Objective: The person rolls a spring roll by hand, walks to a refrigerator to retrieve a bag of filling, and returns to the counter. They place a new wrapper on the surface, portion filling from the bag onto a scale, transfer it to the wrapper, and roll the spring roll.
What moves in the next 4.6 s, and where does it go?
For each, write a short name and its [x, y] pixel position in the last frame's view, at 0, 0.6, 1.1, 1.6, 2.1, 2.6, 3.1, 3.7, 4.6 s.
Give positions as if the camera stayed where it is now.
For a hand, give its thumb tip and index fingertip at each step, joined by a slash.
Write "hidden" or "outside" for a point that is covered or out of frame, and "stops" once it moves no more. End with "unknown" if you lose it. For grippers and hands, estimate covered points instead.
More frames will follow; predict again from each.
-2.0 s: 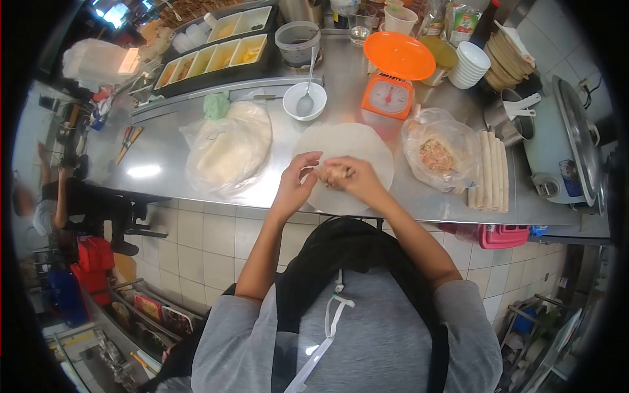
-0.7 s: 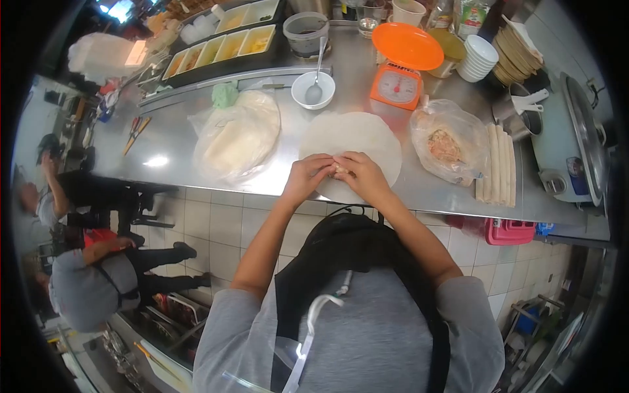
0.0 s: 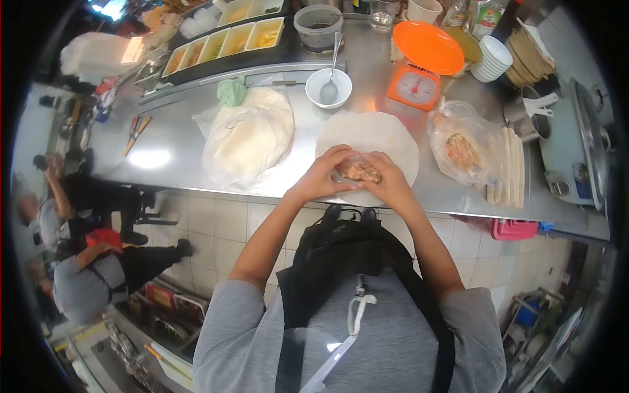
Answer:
portion of pink meat filling: [359, 172] [350, 169] [348, 173] [345, 173] [359, 174] [373, 174] [377, 175] [354, 171] [353, 171]
left hand: [353, 179]/[358, 154] [348, 175]/[353, 153] [341, 176]/[346, 166] [336, 174]/[339, 162] [353, 180]/[358, 157] [374, 182]/[381, 158] [380, 183]/[388, 165] [343, 181]/[349, 151] [337, 177]/[342, 156]
right hand: [362, 180]/[363, 165] [360, 176]/[358, 163] [355, 174]/[353, 164] [349, 173]/[348, 166] [367, 174]/[367, 170] [379, 182]/[380, 167] [389, 182]/[389, 175] [354, 180]/[356, 169] [346, 177]/[348, 163]

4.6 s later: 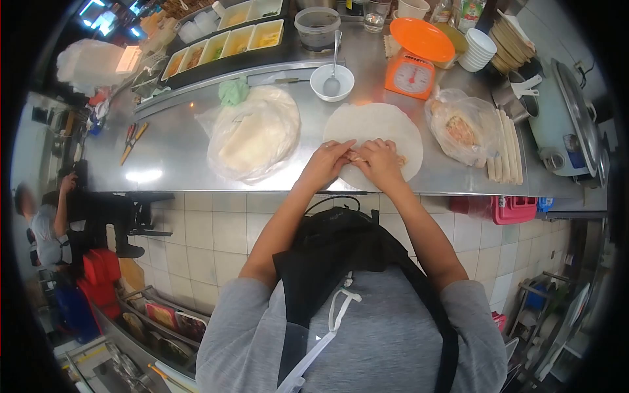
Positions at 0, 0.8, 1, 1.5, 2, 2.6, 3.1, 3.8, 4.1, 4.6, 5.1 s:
portion of pink meat filling: [363, 157] [360, 158] [365, 159] [377, 160] [384, 160] [386, 161] [384, 159] [384, 160] [374, 158] [369, 158] [367, 157]
left hand: [348, 164]/[351, 143] [351, 163]/[350, 151] [350, 164]/[349, 151] [377, 166]/[379, 142] [390, 165]/[395, 145] [393, 167]/[400, 148] [401, 166]/[404, 143] [395, 166]/[400, 143] [355, 163]/[357, 138] [357, 166]/[360, 143] [349, 165]/[352, 143]
right hand: [356, 164]/[357, 151] [355, 159]/[354, 156] [371, 158]/[371, 156] [387, 158]/[388, 156] [396, 169]/[396, 154] [413, 165]/[410, 154] [414, 158]/[413, 150] [406, 167]/[406, 154] [388, 168]/[387, 155] [367, 161]/[366, 152] [359, 162]/[359, 153]

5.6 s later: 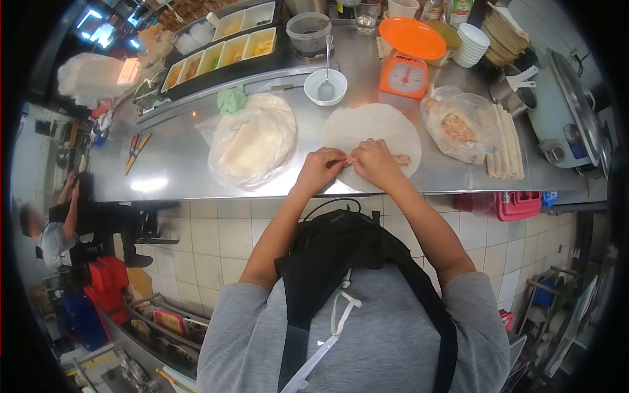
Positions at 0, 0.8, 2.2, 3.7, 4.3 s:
portion of pink meat filling: [365, 160] [376, 160] [379, 160] [376, 160] [372, 160]
left hand: [343, 163]/[344, 157] [374, 163]/[373, 158] [395, 167]/[400, 151] [347, 165]/[346, 139] [366, 170]/[369, 143]
right hand: [357, 163]/[355, 159] [391, 154]/[390, 152] [407, 168]/[404, 154] [412, 156]/[415, 136] [376, 168]/[376, 157]

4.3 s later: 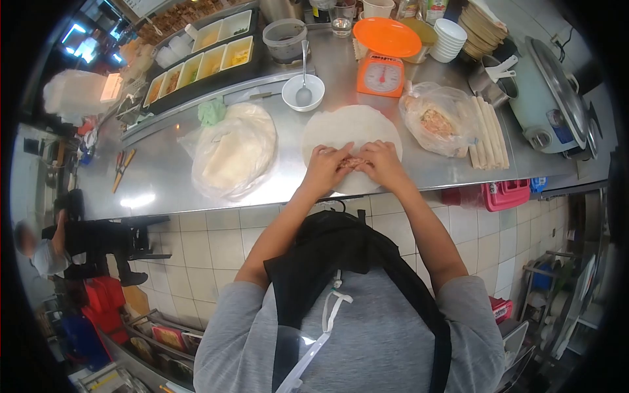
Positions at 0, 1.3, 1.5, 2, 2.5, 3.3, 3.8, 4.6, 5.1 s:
left hand: [348, 172]/[349, 145] [332, 168]/[330, 156] [351, 170]/[350, 148] [371, 168]/[370, 146] [374, 164]/[378, 144] [344, 135]/[340, 120] [340, 171]/[344, 153] [327, 172]/[329, 154] [332, 168]/[333, 158]
right hand: [357, 169]/[356, 158] [350, 164]/[349, 161] [361, 161]/[361, 158] [379, 158]/[380, 154] [384, 166]/[383, 152] [369, 147]/[369, 130] [353, 170]/[353, 158] [337, 167]/[336, 162] [356, 167]/[354, 160]

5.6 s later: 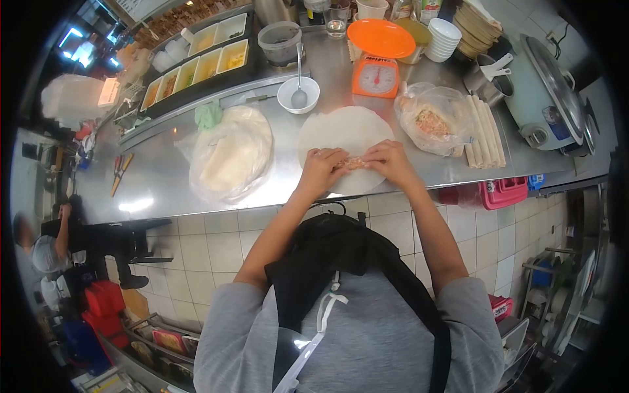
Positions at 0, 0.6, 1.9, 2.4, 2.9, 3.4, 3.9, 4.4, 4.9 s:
left hand: [345, 168]/[346, 157] [363, 172]/[364, 146] [344, 189]/[350, 180] [334, 188]/[340, 178] [327, 155]/[332, 151] [327, 155]/[331, 151] [327, 158]/[330, 155] [316, 168]/[319, 159] [339, 157]/[344, 155]
right hand: [366, 164]/[366, 160] [376, 161]/[375, 156] [377, 172]/[375, 164] [374, 174]/[369, 171] [357, 146]/[353, 138] [335, 170]/[340, 157] [332, 175]/[336, 158] [324, 179]/[322, 164] [356, 168]/[352, 159]

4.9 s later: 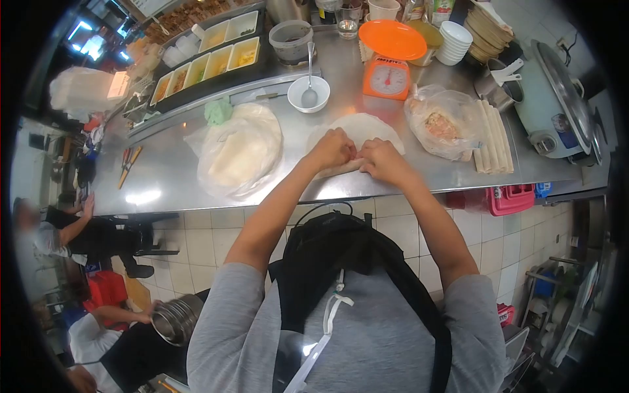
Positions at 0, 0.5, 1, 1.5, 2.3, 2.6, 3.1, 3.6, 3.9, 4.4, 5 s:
left hand: [347, 158]/[352, 156] [359, 153]/[362, 148] [370, 156]/[371, 147] [371, 150]/[374, 148] [371, 160]/[375, 156] [372, 155]/[376, 153] [360, 150]/[349, 164] [344, 151]/[332, 168] [356, 159]/[342, 167] [336, 186]/[339, 167] [356, 169]/[355, 152]
right hand: [364, 169]/[360, 159] [377, 166]/[375, 157] [390, 160]/[387, 151] [390, 169]/[387, 159] [385, 173]/[382, 159] [391, 169]/[387, 159] [378, 172]/[375, 162] [381, 174]/[377, 161] [357, 178]/[359, 162] [382, 176]/[380, 164] [383, 158]/[381, 153]

